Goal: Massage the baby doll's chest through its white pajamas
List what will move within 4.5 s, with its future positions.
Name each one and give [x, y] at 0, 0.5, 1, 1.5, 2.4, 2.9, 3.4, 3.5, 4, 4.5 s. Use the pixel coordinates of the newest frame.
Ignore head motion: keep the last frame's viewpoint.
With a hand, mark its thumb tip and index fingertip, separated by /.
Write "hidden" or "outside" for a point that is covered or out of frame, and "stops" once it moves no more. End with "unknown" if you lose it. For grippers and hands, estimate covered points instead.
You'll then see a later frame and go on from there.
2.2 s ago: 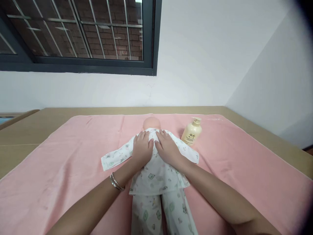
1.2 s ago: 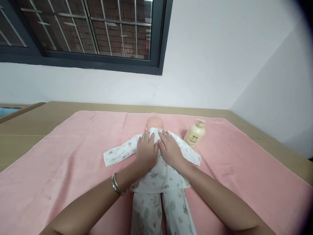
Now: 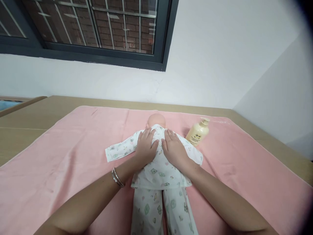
left hand: [156, 140]/[155, 130] [156, 140]/[155, 131] [156, 140]/[155, 131] [161, 146]/[157, 133] [160, 144]/[157, 133] [160, 143]/[156, 132] [154, 136]/[156, 130] [153, 134]/[155, 128] [156, 145]/[157, 136] [153, 138]/[152, 129]
right hand: [163, 140]/[165, 131] [157, 145]/[163, 133] [159, 143]/[162, 132] [161, 141]/[162, 131] [161, 141]/[162, 131] [162, 142]/[162, 131] [159, 146]/[160, 135] [157, 151]/[157, 138] [162, 136]/[162, 127] [160, 142]/[161, 131]

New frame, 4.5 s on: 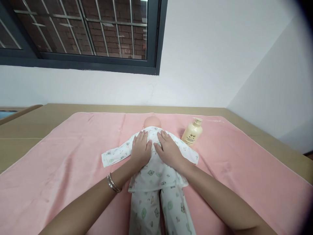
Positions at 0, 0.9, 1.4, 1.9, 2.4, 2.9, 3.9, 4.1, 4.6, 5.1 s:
left hand: [149, 140]/[148, 132] [150, 141]/[150, 133] [150, 140]/[150, 133] [150, 140]/[152, 133] [151, 140]/[152, 132] [149, 141]/[150, 134] [147, 144]/[145, 133] [147, 143]/[146, 133] [150, 147]/[151, 136] [186, 149]/[185, 137]
right hand: [155, 144]/[157, 134] [156, 143]/[158, 133] [154, 146]/[154, 136] [157, 148]/[154, 137] [156, 142]/[155, 133] [157, 141]/[159, 132] [153, 151]/[150, 138] [151, 153]/[147, 141] [153, 159]/[151, 141] [194, 130]/[194, 117]

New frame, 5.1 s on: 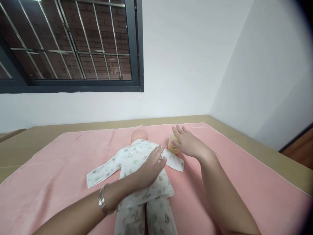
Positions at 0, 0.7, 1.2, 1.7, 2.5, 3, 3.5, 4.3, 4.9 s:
left hand: [164, 158]/[165, 147] [163, 123]/[177, 124] [139, 147]/[154, 158] [123, 149]/[134, 159] [120, 161]/[140, 154] [111, 150]/[135, 146] [130, 169]/[148, 169] [133, 154]/[134, 146] [130, 154]/[133, 147]
right hand: [172, 140]/[172, 127] [166, 132]/[165, 125] [140, 160]/[138, 164] [128, 159]/[133, 163] [122, 185]/[113, 163] [112, 199]/[103, 184] [114, 200]/[108, 172] [136, 157]/[136, 147] [142, 154]/[143, 144]

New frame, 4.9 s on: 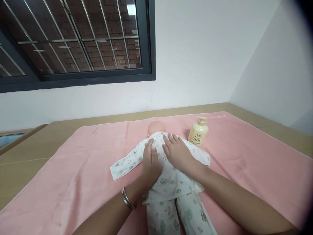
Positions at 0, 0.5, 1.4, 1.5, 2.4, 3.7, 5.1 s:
right hand: [164, 146]/[163, 136] [159, 148]/[154, 138] [163, 152]/[160, 144] [163, 150]/[160, 142] [166, 152]/[162, 137] [163, 153]/[161, 146] unknown

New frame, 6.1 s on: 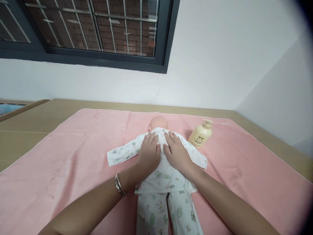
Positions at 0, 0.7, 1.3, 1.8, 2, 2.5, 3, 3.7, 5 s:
left hand: [158, 145]/[159, 136] [166, 155]/[165, 143] [156, 139]/[153, 132] [159, 147]/[152, 135] [158, 147]/[154, 136] [158, 149]/[158, 136] [156, 150]/[155, 135] [156, 150]/[153, 135] [166, 121]/[168, 118]
right hand: [165, 144]/[165, 133] [169, 136]/[169, 131] [163, 155]/[158, 145] [166, 145]/[170, 136] [166, 145]/[169, 136] [167, 143]/[166, 129] [162, 150]/[157, 135] [161, 154]/[156, 141] unknown

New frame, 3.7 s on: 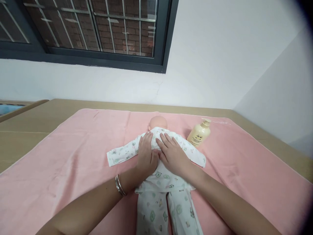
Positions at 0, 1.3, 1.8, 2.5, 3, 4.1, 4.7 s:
left hand: [155, 149]/[152, 135] [165, 120]/[167, 118] [187, 108]/[192, 113] [186, 111]/[201, 114] unknown

